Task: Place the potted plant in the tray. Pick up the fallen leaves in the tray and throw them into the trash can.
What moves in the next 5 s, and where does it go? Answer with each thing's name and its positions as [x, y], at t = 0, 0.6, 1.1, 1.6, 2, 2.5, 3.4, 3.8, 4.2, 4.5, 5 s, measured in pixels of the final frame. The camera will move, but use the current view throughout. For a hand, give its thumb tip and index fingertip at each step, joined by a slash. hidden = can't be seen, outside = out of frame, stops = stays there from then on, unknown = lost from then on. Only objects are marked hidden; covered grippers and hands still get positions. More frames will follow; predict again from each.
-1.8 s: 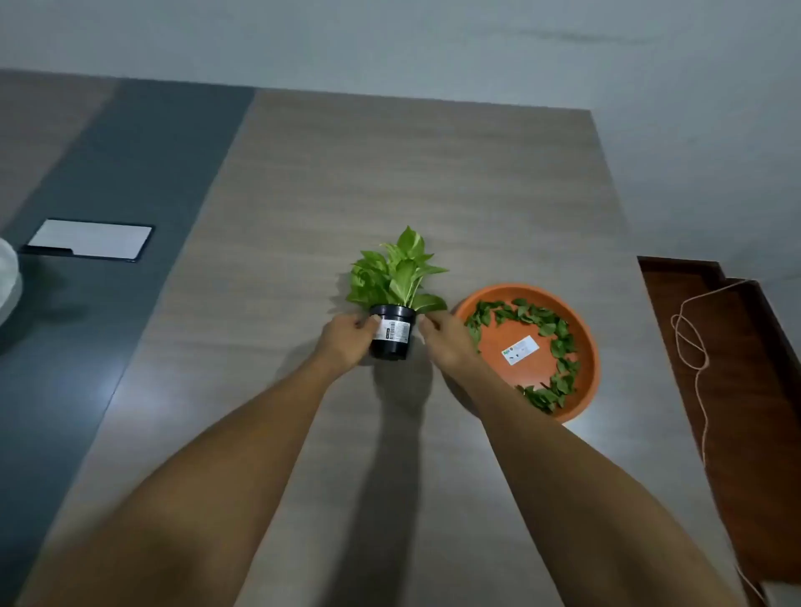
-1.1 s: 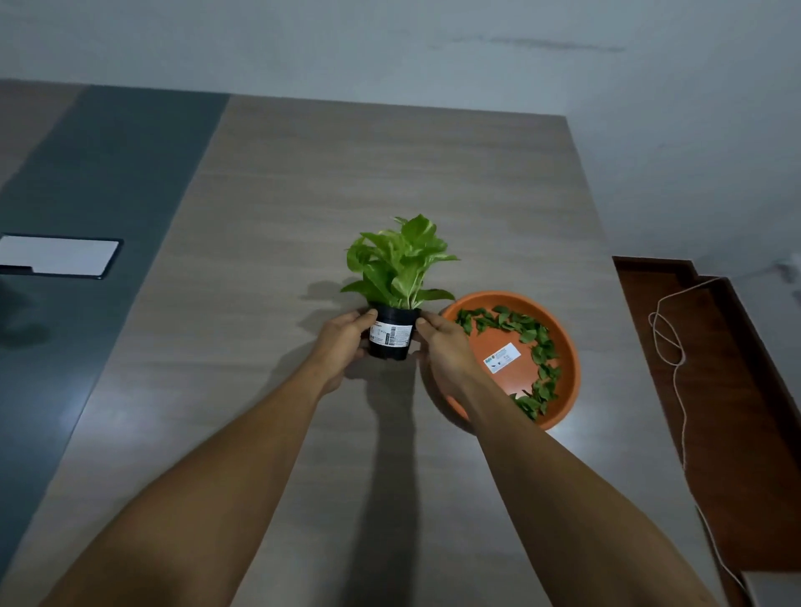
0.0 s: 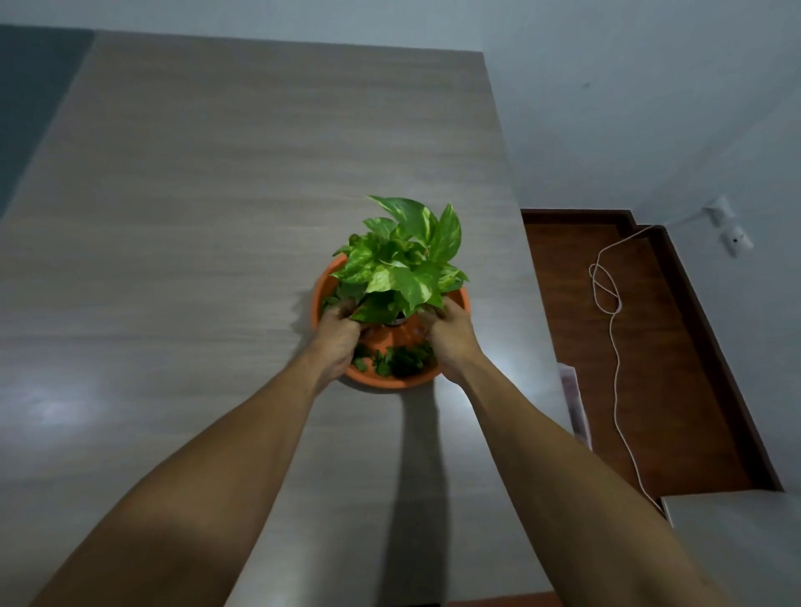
bunch of fallen leaves: [370, 360] [370, 360] [376, 360] [372, 359] [384, 358] [387, 364] [414, 358] [516, 378] [573, 388] [563, 399] [527, 422]
bunch of fallen leaves: [413, 359] [413, 359] [413, 358] [412, 358] [404, 357] [409, 356] [465, 366] [594, 408] [673, 435] [654, 434] [575, 435]
left hand: [384, 319]/[382, 303] [347, 357]/[350, 352] [374, 354]/[356, 342] [377, 360]/[362, 339] [390, 376]/[387, 340] [376, 367]/[386, 369] [410, 363]/[413, 355] [535, 389]/[540, 381] [624, 402]/[624, 396] [613, 407]/[611, 401] [559, 410]/[556, 405]
right hand: [418, 315]/[411, 300] [455, 353]/[442, 351] [423, 332]/[431, 308] [419, 332]/[426, 312] [404, 362]/[407, 335] [419, 358]/[408, 353] [461, 374]/[459, 363] [588, 412]/[584, 401] [660, 441]/[657, 433] [645, 442]/[643, 436] [575, 437]/[573, 424]

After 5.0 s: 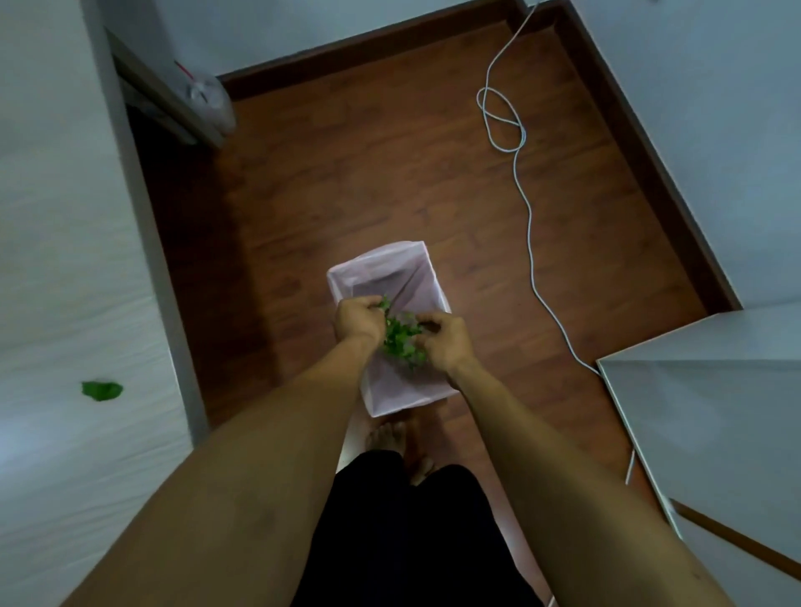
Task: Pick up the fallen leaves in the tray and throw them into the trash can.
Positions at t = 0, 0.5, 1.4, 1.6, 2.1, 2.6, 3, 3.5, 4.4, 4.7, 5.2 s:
bunch of fallen leaves: [392, 332] [391, 349] [391, 349] [391, 349] hidden hidden hidden hidden hidden hidden hidden
small green leaf: [101, 390] [101, 390] [101, 390] [101, 390] [92, 395] outside outside outside outside outside [24, 431]
small green leaf: outside outside outside outside outside outside outside outside hidden hidden [89, 413]
small green leaf: outside outside outside outside outside outside outside outside outside outside [34, 414]
left hand: [380, 314]/[381, 306] [376, 303]/[382, 308] [79, 292]/[99, 291] outside outside outside outside outside outside outside outside/[53, 369]
right hand: [413, 345]/[414, 325] [438, 321]/[421, 317] [266, 326]/[267, 306] [114, 383]/[126, 350] [87, 408]/[85, 411] outside outside outside outside outside [6, 368]/outside

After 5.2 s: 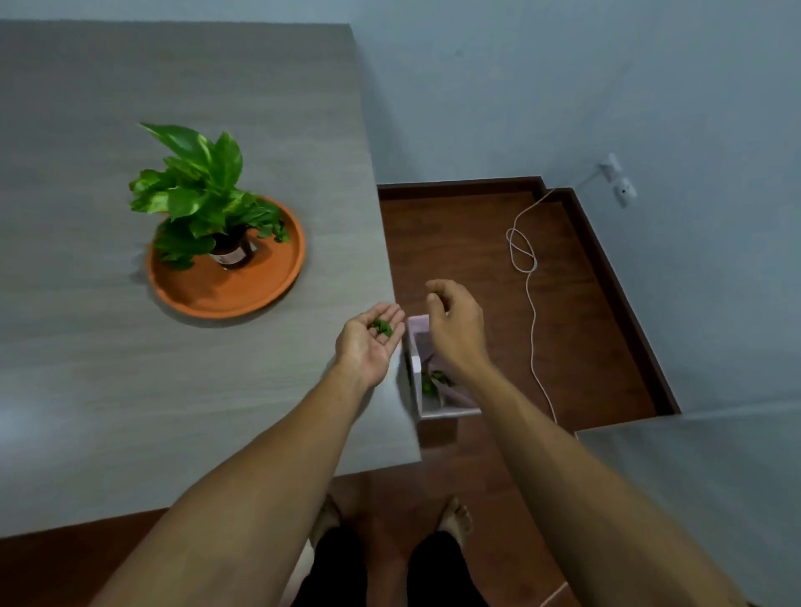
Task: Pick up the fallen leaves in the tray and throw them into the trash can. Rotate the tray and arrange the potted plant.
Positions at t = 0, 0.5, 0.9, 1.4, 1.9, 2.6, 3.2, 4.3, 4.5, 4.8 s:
round orange tray: [227, 257] [227, 257] [227, 257] [227, 257] [227, 257] [227, 257] [229, 255] [232, 285] [232, 284] [223, 269]
small green leaf: [382, 327] [471, 364] [456, 380] [456, 381] hidden hidden hidden hidden hidden hidden
small green leaf: [387, 330] [471, 370] [455, 385] hidden hidden hidden hidden hidden hidden hidden
small green leaf: [377, 324] [463, 359] [449, 376] hidden hidden hidden hidden hidden hidden hidden
left hand: [380, 320]/[392, 310] [465, 350]/[478, 348] [453, 370]/[463, 367] [455, 360]/[462, 371] [486, 335]/[471, 328] [297, 305]/[270, 287] [160, 298]/[160, 289] [135, 268]/[143, 267] [127, 272]/[140, 269] [137, 288]/[141, 281]
right hand: [435, 298]/[428, 286] [505, 374]/[509, 353] [465, 409]/[492, 375] [468, 415]/[488, 382] [510, 369]/[506, 355] [366, 298]/[363, 269] [247, 297]/[278, 268] [290, 264]/[288, 242] [291, 261]/[276, 245] [286, 275]/[284, 266]

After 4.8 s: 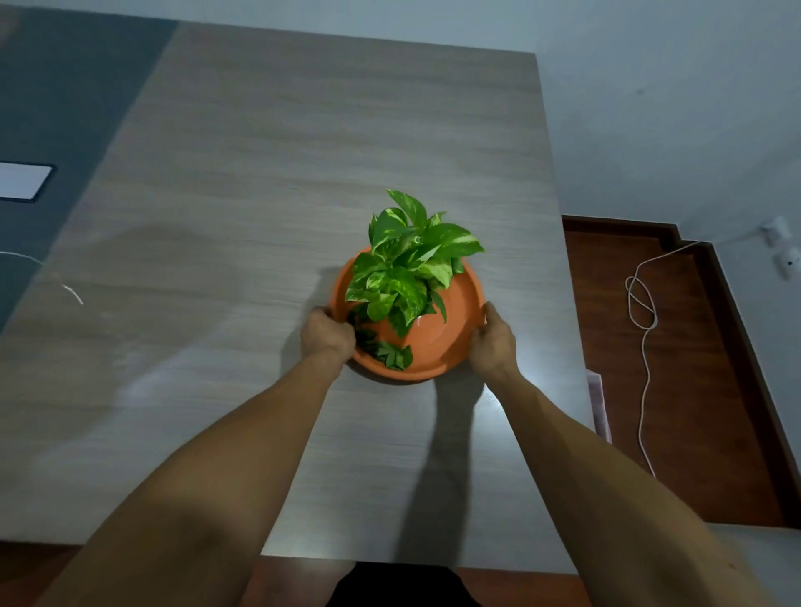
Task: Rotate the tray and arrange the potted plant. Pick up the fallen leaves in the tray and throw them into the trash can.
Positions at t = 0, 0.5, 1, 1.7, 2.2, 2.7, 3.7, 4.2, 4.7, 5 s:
round orange tray: [408, 310] [401, 295] [403, 308] stops
bunch of fallen leaves: [472, 278] [472, 278] [472, 278] [373, 340] [386, 347] [386, 352] [426, 382] [608, 431] [640, 430] [601, 416]
bunch of fallen leaves: [393, 355] [393, 355] [393, 355] [431, 344] [410, 349] [408, 350] [473, 386] [653, 445] [672, 448] [620, 433]
left hand: [343, 325]/[342, 316] [381, 354]/[382, 336] [343, 340]/[346, 330] [375, 338]/[371, 295] [393, 358]/[384, 329] [382, 354]/[385, 345] [422, 386]/[428, 377] [606, 431]/[618, 427] [640, 436]/[639, 427] [600, 423]/[600, 419]
right hand: [482, 334]/[477, 322] [434, 347]/[456, 316] [466, 345]/[479, 313] [442, 330]/[440, 311] [397, 357]/[409, 327] [393, 349]/[390, 342] [471, 378]/[463, 369] [641, 434]/[634, 422] [662, 450]/[656, 444] [616, 442]/[616, 436]

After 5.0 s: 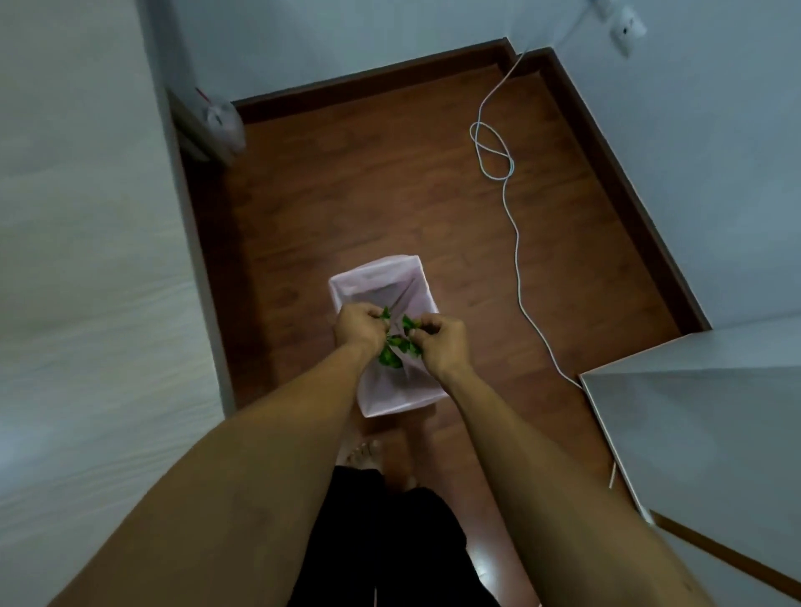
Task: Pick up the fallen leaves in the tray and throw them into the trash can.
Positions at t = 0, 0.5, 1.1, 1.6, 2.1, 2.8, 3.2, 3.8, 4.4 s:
bunch of fallen leaves: [386, 315] [387, 344] hidden hidden hidden hidden hidden hidden hidden
small green leaf: outside outside outside outside outside outside outside outside [45, 397]
left hand: [384, 325]/[387, 320] [379, 318]/[381, 316] [333, 266]/[326, 253] outside outside outside outside outside outside
right hand: [413, 342]/[407, 335] [424, 333]/[413, 328] [412, 287]/[401, 268] [106, 321]/[95, 298] outside outside outside outside [20, 382]/[26, 371]

